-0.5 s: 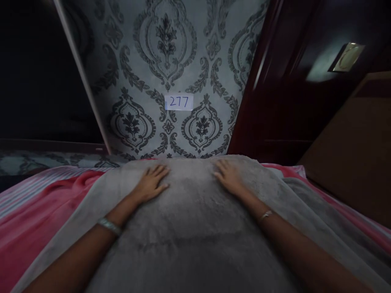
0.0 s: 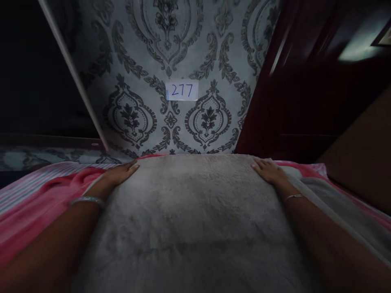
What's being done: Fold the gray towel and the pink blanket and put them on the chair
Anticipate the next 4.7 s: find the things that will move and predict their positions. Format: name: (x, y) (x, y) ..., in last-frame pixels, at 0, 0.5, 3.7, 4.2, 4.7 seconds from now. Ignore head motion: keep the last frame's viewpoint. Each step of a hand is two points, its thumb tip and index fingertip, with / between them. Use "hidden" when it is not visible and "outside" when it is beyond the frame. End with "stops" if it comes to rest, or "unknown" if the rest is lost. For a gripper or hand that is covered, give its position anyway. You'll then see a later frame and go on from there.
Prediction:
right hand: (252, 164)/(254, 159) (230, 186)/(228, 177) (237, 233)/(234, 207) (257, 190)/(256, 179) (269, 182)/(270, 176)

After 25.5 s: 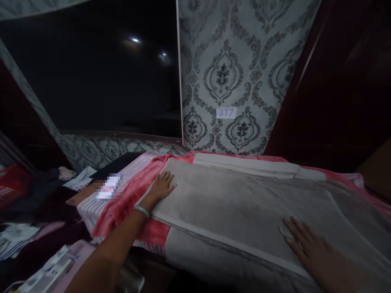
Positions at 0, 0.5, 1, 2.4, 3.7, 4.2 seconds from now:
gray towel: (235, 208) (235, 208) (235, 208) (233, 188) (239, 201) (239, 201)
left hand: (175, 184)/(174, 176) (184, 170)/(183, 163) (210, 171)/(210, 165) (254, 204)/(262, 194) (248, 197)/(253, 189) unknown
right hand: (288, 242)/(283, 222) (285, 233)/(281, 217) (259, 205)/(258, 194) (321, 181)/(317, 179) (351, 231)/(351, 220) (355, 236)/(353, 225)

